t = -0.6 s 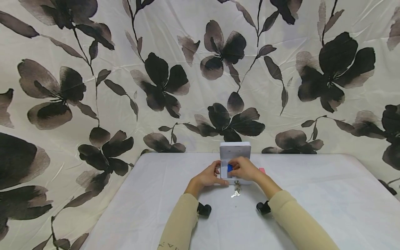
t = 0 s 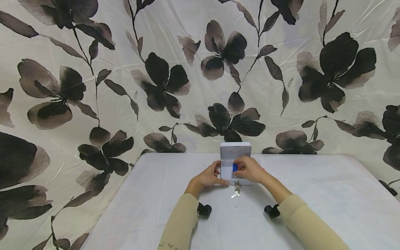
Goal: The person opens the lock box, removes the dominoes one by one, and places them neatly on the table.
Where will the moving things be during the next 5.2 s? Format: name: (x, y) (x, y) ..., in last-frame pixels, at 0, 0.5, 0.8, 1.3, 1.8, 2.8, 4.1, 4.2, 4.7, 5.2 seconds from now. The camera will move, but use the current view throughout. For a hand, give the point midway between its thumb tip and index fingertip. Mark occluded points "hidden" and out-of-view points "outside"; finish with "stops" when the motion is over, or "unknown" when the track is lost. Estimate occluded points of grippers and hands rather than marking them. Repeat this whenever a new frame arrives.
blue domino: (235, 167) (240, 168) (245, 167) (255, 167) (266, 167) (273, 169) stops
right hand: (227, 168) (232, 168) (236, 167) (246, 167) (257, 168) (265, 171) stops

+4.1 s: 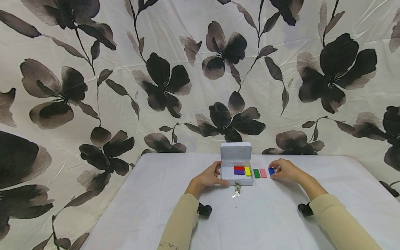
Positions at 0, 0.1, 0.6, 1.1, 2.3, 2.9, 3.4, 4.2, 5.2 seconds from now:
purple domino: (239, 172) (239, 172) (239, 172) (239, 172) (239, 172) (239, 172) (239, 172) (239, 172) (231, 173)
right hand: (263, 172) (263, 172) (263, 172) (264, 171) (266, 173) (261, 173) (250, 173) (234, 172) (228, 172)

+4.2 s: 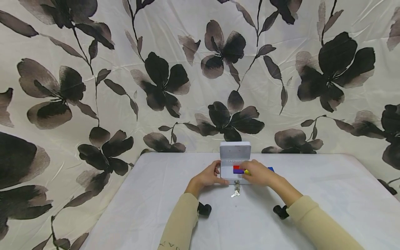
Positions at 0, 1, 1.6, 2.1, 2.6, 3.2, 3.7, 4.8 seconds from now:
purple domino: (238, 172) (230, 172) (228, 173) stops
right hand: (234, 172) (227, 171) (224, 170) (222, 171) (219, 171) stops

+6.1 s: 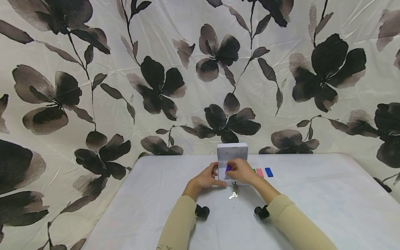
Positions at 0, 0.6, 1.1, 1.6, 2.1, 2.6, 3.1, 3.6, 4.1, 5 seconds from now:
purple domino: (229, 168) (236, 167) (239, 166) (245, 166) (252, 166) (262, 166) (271, 167) (278, 168) stops
right hand: (221, 168) (227, 167) (231, 167) (237, 166) (243, 166) (253, 167) (261, 168) (268, 170) stops

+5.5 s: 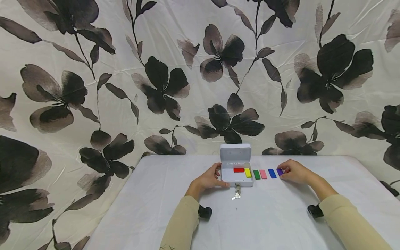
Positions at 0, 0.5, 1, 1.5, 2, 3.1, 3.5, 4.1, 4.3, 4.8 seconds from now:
right hand: (271, 172) (273, 172) (276, 172) (267, 171) (252, 171) (236, 170) (234, 170) stops

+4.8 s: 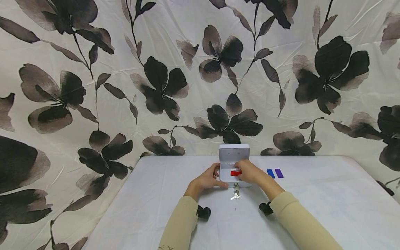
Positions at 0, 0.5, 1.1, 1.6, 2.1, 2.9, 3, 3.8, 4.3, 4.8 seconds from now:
red domino: (236, 174) (233, 174) (232, 175) (232, 175) (231, 175) (231, 174) (231, 174) (229, 173) (229, 170) (231, 166)
right hand: (230, 172) (228, 173) (227, 174) (225, 174) (224, 175) (224, 175) (223, 175) (222, 173) (223, 170) (224, 167)

